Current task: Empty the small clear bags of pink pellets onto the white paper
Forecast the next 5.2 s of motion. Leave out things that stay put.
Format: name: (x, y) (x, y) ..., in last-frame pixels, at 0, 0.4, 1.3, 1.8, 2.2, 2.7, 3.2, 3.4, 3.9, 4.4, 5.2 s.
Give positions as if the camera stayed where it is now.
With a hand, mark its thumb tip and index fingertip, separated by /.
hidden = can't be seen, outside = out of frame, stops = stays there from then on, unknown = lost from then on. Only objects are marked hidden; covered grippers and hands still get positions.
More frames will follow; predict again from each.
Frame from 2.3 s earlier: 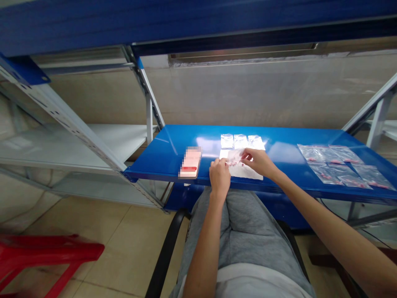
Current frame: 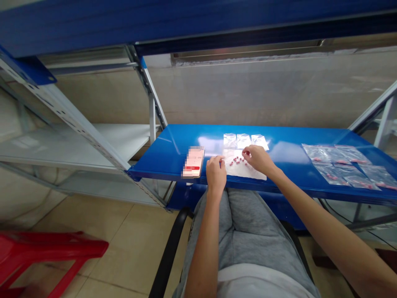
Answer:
small clear zip bag: (233, 156) (236, 155) (267, 146) (242, 131) (229, 137) stops
small clear zip bag: (331, 174) (331, 174) (331, 174) (331, 174) (331, 174) (331, 174) (324, 169) (326, 169) (301, 171) (255, 152) (254, 164)
left hand: (222, 161)/(225, 158) (226, 161)/(230, 158) (265, 141)/(269, 136) (237, 135)/(235, 128) (223, 138)/(225, 133) (225, 133)/(227, 131) (320, 176)/(319, 171) (314, 174)/(317, 165) (298, 170)/(299, 170) (256, 152)/(261, 151) (254, 165)/(256, 164)
right hand: (244, 154)/(243, 157) (245, 152)/(244, 139) (274, 150)/(275, 146) (248, 135)/(247, 135) (236, 139)/(233, 139) (252, 142)/(248, 142) (328, 178)/(323, 176) (324, 182)/(317, 179) (305, 181)/(300, 180) (253, 149)/(254, 154) (253, 158)/(257, 167)

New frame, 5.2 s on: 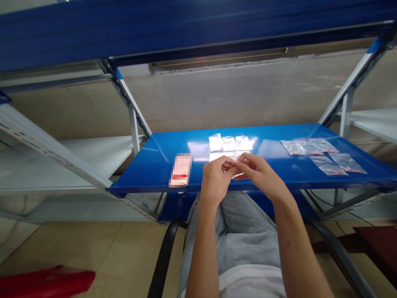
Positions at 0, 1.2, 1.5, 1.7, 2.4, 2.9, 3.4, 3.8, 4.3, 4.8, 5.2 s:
small clear zip bag: (235, 167) (236, 167) (236, 169) (237, 169) (233, 165) (226, 166) (223, 165) (223, 165) (221, 156) (217, 150) (217, 151)
left hand: (236, 168)/(238, 166) (234, 163)/(241, 162) (230, 164)/(238, 167) (228, 165)/(237, 169) (228, 164)/(231, 159) (223, 164)/(222, 160) (217, 164)/(217, 154) (216, 164)/(216, 154) (209, 159)/(206, 151) (212, 158)/(212, 150) (214, 157)/(216, 151)
right hand: (233, 162)/(238, 170) (235, 158)/(237, 167) (233, 161)/(239, 172) (234, 163)/(240, 174) (238, 157)/(241, 165) (234, 167)/(232, 166) (238, 157)/(232, 164) (232, 166)/(234, 166) (230, 150)/(234, 150) (223, 141)/(225, 146) (223, 143)/(224, 149)

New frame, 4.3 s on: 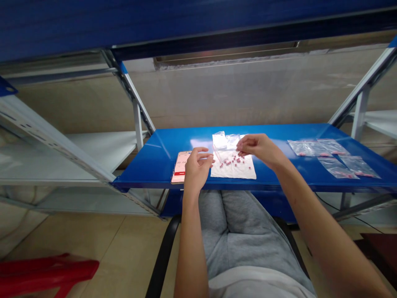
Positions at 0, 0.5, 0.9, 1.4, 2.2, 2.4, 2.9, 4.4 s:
small clear zip bag: (225, 154) (221, 148) (221, 149) (222, 149) (223, 151) (222, 150) (222, 149) (236, 142)
left hand: (213, 156)/(209, 149) (216, 155)/(216, 147) (217, 155)/(219, 149) (215, 155)/(218, 150) (216, 155)/(219, 151) (216, 154)/(219, 150) (211, 157)/(215, 150) (230, 134)/(234, 129)
right hand: (235, 148)/(239, 149) (227, 139)/(229, 144) (227, 141)/(228, 147) (227, 149)/(224, 143) (230, 152)/(228, 152) (230, 150)/(228, 151) (231, 146)/(230, 149) (241, 138)/(239, 136)

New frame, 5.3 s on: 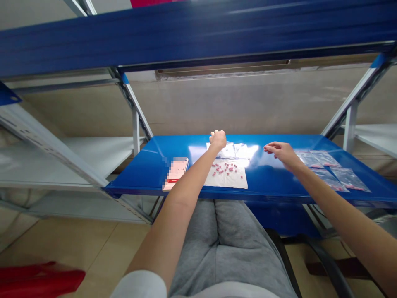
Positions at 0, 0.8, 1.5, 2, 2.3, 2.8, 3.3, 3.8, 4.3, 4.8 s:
small clear zip bag: (306, 158) (295, 157) (214, 141) (212, 169) (198, 177) (206, 183) (189, 191) (193, 194) (190, 192) (188, 194)
left hand: (224, 140)/(226, 139) (282, 164)/(283, 166) (227, 168)/(239, 154) (255, 185)/(263, 181) (222, 167)/(224, 156) (221, 169)/(224, 172) (231, 172)/(232, 174) (238, 181)/(233, 183) (235, 176)/(234, 181) (233, 177)/(234, 180)
right hand: (266, 147)/(264, 149) (289, 168)/(284, 169) (226, 148)/(224, 142) (234, 172)/(230, 163) (235, 176)/(237, 167) (240, 171)/(242, 167) (232, 171)/(233, 177) (228, 175)/(229, 180) (230, 173)/(228, 176) (232, 173)/(234, 174)

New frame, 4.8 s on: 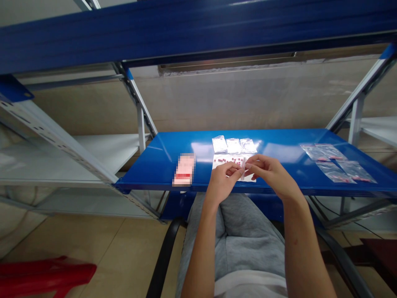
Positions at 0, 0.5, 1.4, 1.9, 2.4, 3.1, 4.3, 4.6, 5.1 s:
left hand: (245, 169)/(245, 172) (248, 175)/(247, 175) (246, 170)/(244, 173) (248, 171)/(246, 175) (244, 170)/(242, 173) (238, 168)/(240, 171) (237, 168)/(240, 171) (236, 167)/(238, 169) (235, 167)/(237, 169)
right hand: (245, 165)/(246, 167) (242, 169)/(247, 169) (243, 166)/(245, 165) (242, 166)/(247, 170) (242, 168)/(246, 170) (243, 171)/(245, 168) (245, 166)/(247, 170) (245, 165)/(247, 170) (240, 167)/(245, 176)

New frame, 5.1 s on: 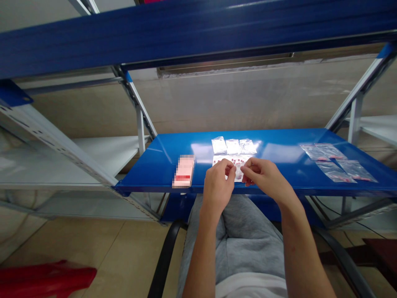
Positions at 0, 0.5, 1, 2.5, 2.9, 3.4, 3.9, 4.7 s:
small clear zip bag: (239, 171) (239, 165) (234, 167) (219, 151) stops
left hand: (234, 168)/(236, 170) (228, 163)/(229, 166) (222, 162)/(227, 161) (213, 155)/(215, 148) (212, 156)/(215, 149) stops
right hand: (239, 168)/(244, 177) (246, 161)/(245, 154) (244, 165)/(245, 166) (225, 147)/(225, 148) (223, 151)/(221, 149) (216, 152)/(218, 148) (226, 153)/(225, 150) (227, 154)/(227, 154)

